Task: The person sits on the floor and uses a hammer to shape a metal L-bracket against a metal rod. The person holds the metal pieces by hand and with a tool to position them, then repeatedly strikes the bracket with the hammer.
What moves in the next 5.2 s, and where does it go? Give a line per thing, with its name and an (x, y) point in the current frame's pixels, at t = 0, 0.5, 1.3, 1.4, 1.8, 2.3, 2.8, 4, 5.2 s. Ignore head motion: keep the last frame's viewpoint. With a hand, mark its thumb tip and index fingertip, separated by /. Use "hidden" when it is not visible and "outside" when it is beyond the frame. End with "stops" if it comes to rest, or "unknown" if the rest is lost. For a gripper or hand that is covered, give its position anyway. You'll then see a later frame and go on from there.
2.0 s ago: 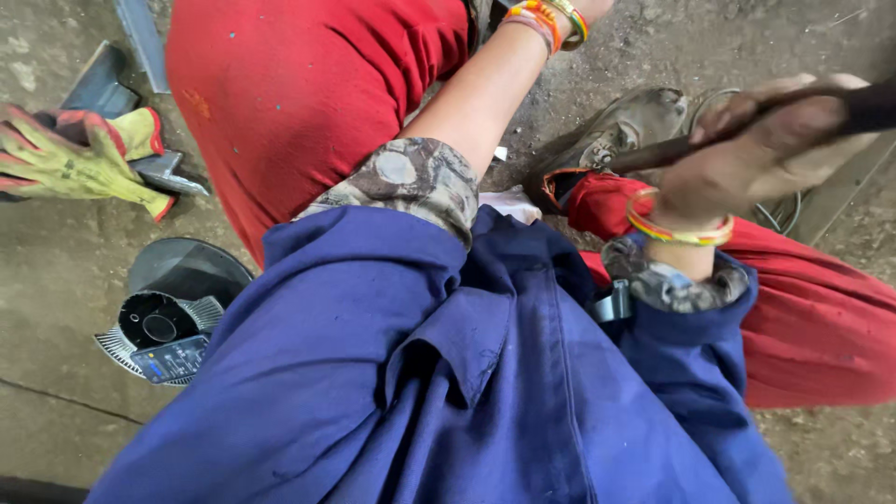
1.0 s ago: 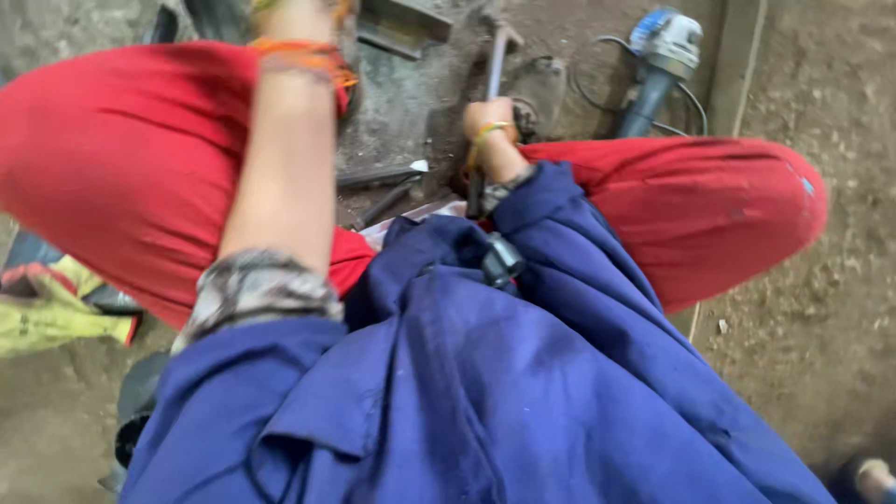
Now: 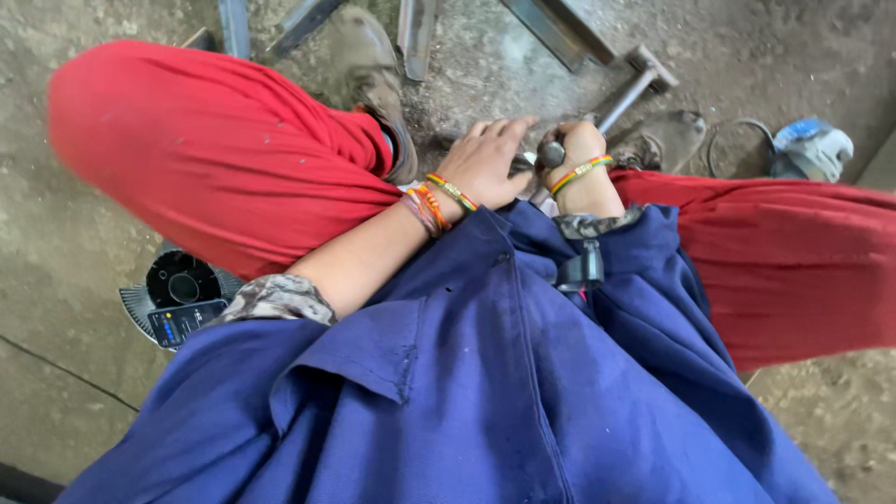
long twist drill bit: (550, 153) (537, 68) (515, 23) (519, 29) (522, 25) (502, 2) outside outside (547, 32)
left hand: (524, 175)/(528, 117) (528, 142)/(508, 111) (523, 125)/(505, 95) (521, 125)/(505, 97) (524, 125)/(508, 98) (530, 121)/(515, 95) (529, 115)/(516, 91) (530, 116)/(519, 93) (538, 137)/(529, 121)
right hand: (560, 123)/(560, 125) (539, 111)/(555, 81) (532, 70)/(535, 36) (533, 60)/(537, 32) (537, 57)/(535, 25) (524, 37)/(524, 6) (522, 21)/outside (526, 18)/outside (559, 68)/(570, 46)

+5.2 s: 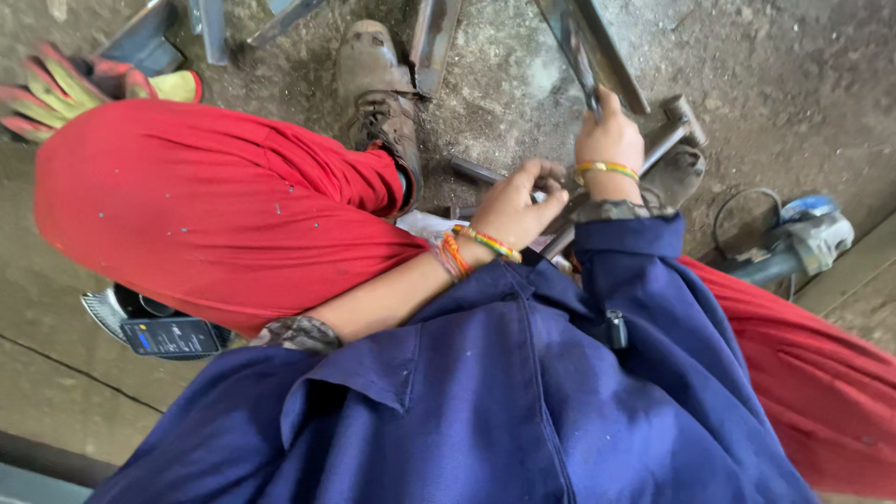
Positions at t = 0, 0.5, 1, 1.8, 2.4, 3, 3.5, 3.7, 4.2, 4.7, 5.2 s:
angle-iron L-bracket: (595, 42) (593, 66) (591, 86) (516, 89) (512, 75) (494, 77) (501, 59) (504, 57) (510, 50) (513, 42) (517, 47)
long twist drill bit: (582, 70) (610, 170) (609, 189) (535, 115) (529, 97) (535, 55) (517, 61) (519, 42) (514, 75) (516, 29) (514, 67)
right hand: (588, 110)/(603, 89) (615, 214)/(630, 202) (612, 223)/(625, 214) (527, 159)/(546, 126) (528, 128)/(538, 107) (534, 92)/(548, 68) (515, 107)/(530, 72) (519, 89)/(527, 59) (511, 112)/(522, 84) (519, 84)/(529, 55) (512, 110)/(525, 84)

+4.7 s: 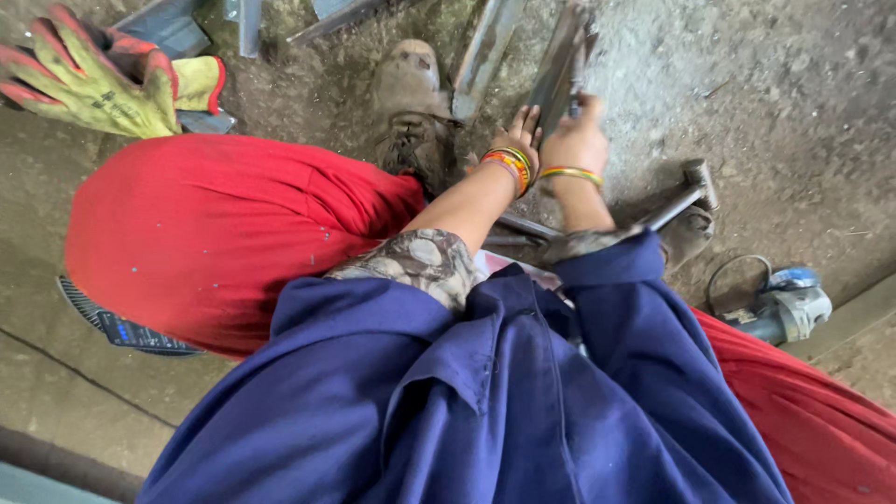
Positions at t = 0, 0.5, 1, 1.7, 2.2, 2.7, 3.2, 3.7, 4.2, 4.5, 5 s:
angle-iron L-bracket: (557, 77) (561, 84) (553, 71) (560, 70) (558, 67) (559, 66) (566, 61) (568, 64) (560, 59) (555, 58) (584, 155)
long twist drill bit: (577, 77) (569, 112) (575, 66) (583, 69) (565, 93) (578, 82) (590, 55) (585, 91) (674, 162) (689, 196) (728, 209)
left hand: (529, 155)/(540, 121) (542, 150)/(547, 125) (533, 166)/(540, 122) (542, 154)/(549, 117) (541, 154)/(548, 123) (536, 163)/(545, 121) (538, 179)/(549, 125) (545, 162)/(558, 112) (579, 126)/(549, 112) (558, 116)/(551, 104) (551, 164)/(551, 146)
right hand: (570, 128)/(584, 103) (559, 152)/(575, 129) (566, 118)/(580, 97) (574, 109)/(589, 89) (556, 143)/(571, 120) (569, 115)/(583, 101) (575, 93)/(592, 82) (574, 144)/(592, 125) (646, 226)/(664, 214) (654, 248)/(669, 238) (686, 248)/(714, 236)

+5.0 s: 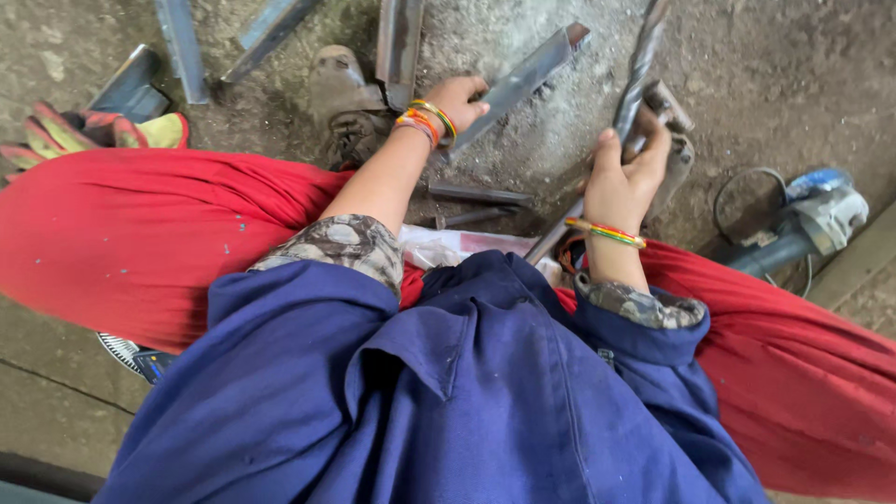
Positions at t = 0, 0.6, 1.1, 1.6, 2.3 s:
angle-iron L-bracket: (515, 87) (505, 79) (499, 93) (501, 82) (505, 66)
long twist drill bit: (637, 77) (654, 53) (624, 112) (602, 122) (602, 122)
thick steel rod with chisel tip: (479, 195) (479, 195) (479, 195) (471, 192) (628, 66)
left hand: (485, 105)/(483, 89) (480, 104)/(477, 91) (473, 108)/(471, 94) (482, 92)/(458, 77) (470, 84)/(477, 46)
right hand: (609, 130)/(637, 111) (622, 88)/(664, 63) (599, 138)/(618, 137) (497, 196)/(499, 188) (615, 93)/(634, 105)

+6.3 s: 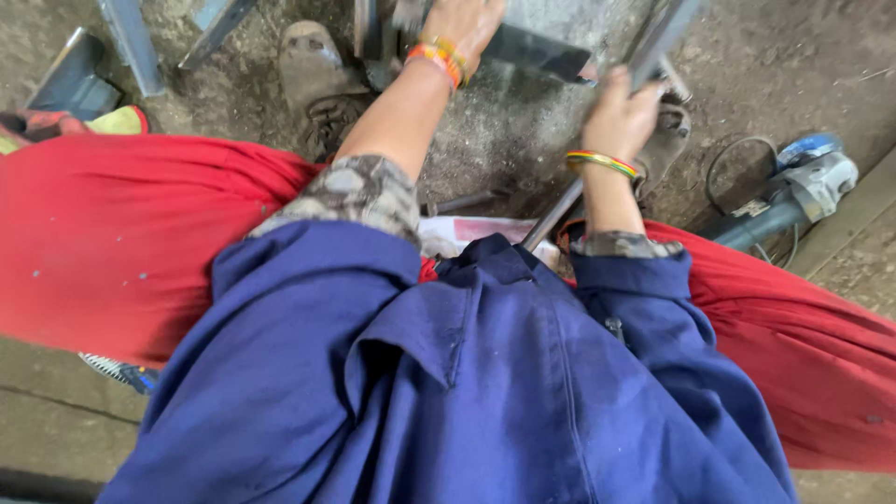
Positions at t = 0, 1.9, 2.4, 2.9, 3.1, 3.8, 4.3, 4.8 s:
thick steel rod with chisel tip: (658, 42) (595, 99) (590, 100) (585, 108) (710, 52) (747, 49) (688, 31) (661, 57)
right hand: (628, 68)/(634, 79) (584, 110)/(590, 125) (580, 109)/(588, 126) (570, 114)/(568, 135) (661, 75)/(654, 82) (718, 37)/(728, 34) (649, 24)/(704, 34) (626, 45)/(674, 61)

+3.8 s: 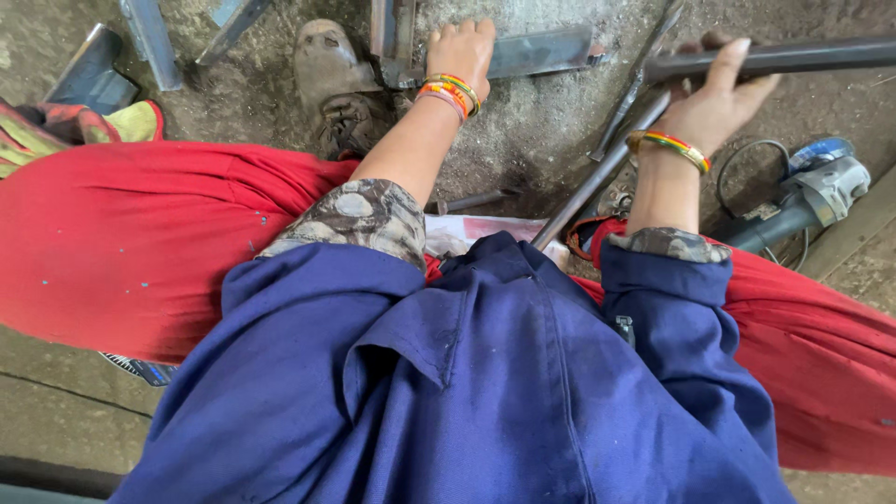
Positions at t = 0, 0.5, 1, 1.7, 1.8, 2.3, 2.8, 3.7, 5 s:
thick steel rod with chisel tip: (773, 59) (711, 39) (683, 64) (760, 71) (666, 68) (688, 80) (694, 85) (727, 93) (732, 86)
right hand: (743, 47)/(753, 44) (671, 31)/(727, 42) (647, 52)/(695, 68) (704, 46)/(731, 82) (650, 47)/(692, 71) (660, 53)/(681, 67) (677, 60)/(696, 71) (712, 58)/(707, 72) (700, 64)/(714, 75)

